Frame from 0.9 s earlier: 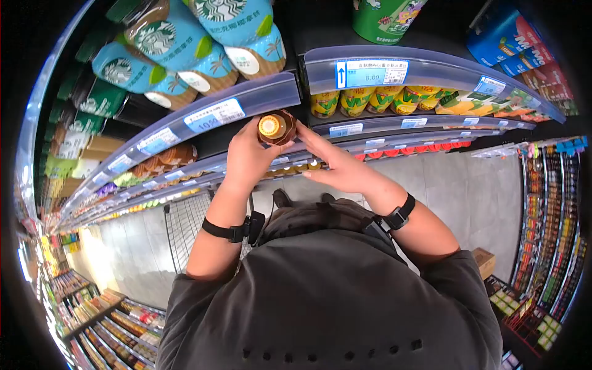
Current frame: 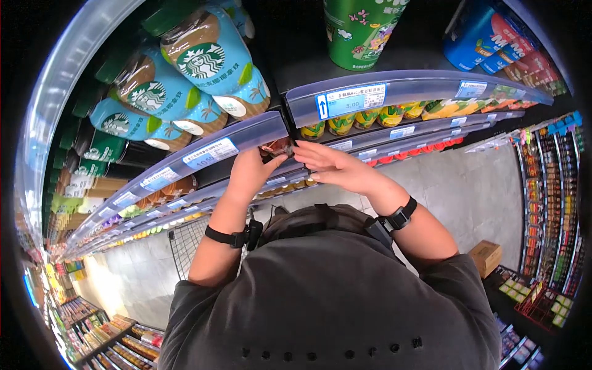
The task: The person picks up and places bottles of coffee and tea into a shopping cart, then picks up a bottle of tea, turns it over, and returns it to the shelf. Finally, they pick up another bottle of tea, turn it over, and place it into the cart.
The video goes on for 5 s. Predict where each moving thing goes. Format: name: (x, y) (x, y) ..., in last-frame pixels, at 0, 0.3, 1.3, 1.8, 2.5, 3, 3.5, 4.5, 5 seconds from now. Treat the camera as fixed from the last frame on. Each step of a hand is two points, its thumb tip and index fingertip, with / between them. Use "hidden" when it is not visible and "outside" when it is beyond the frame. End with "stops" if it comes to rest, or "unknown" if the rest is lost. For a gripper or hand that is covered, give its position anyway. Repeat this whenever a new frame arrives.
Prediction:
brown tea bottle with orange cap: hidden hidden (249, 290) (249, 290) (249, 290) (249, 290) (248, 289) (228, 329) (229, 356)
left hand: (285, 158)/(271, 142) (265, 181)/(245, 160) (222, 347)/(215, 346) (240, 358)/(234, 356) (231, 340)/(230, 337) (242, 299)/(244, 301) (249, 288)/(253, 292) (224, 343)/(223, 337) (218, 362)/(217, 356)
right hand: (313, 181)/(298, 142) (326, 190)/(305, 176) (240, 311)/(235, 310) (231, 338)/(231, 336) (210, 315)/(214, 314) (239, 289)/(243, 288) (247, 291)/(249, 286) (221, 315)/(228, 317) (233, 356)/(236, 350)

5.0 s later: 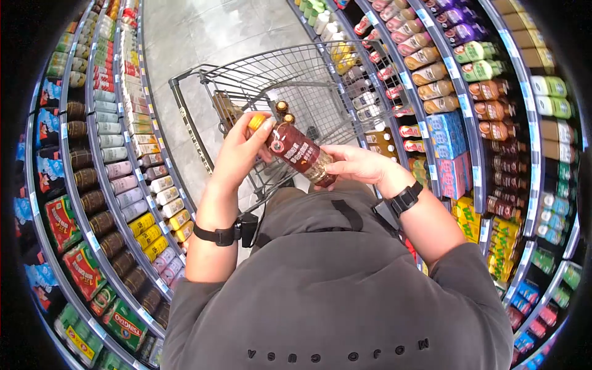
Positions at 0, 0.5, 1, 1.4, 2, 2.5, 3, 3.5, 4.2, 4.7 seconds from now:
brown tea bottle with orange cap: (294, 149) (360, 162) (459, 202) (493, 215) (512, 199) (508, 197) (505, 200) (506, 194) stops
left hand: (270, 125)/(274, 118) (355, 132)/(344, 128) (477, 191)/(467, 185) (497, 218)/(500, 208) (511, 203)/(519, 197) (513, 200)/(515, 192) (513, 202)/(516, 193) (499, 195)/(502, 183) (433, 131)/(428, 118) (261, 105)/(255, 96)
right hand: (324, 169)/(305, 160) (377, 193)/(365, 167) (457, 225)/(451, 201) (471, 238)/(476, 216) (491, 219)/(504, 205) (489, 214)/(498, 201) (493, 239)/(496, 225) (474, 257)/(473, 243) (461, 214)/(452, 201) (412, 168)/(396, 155)

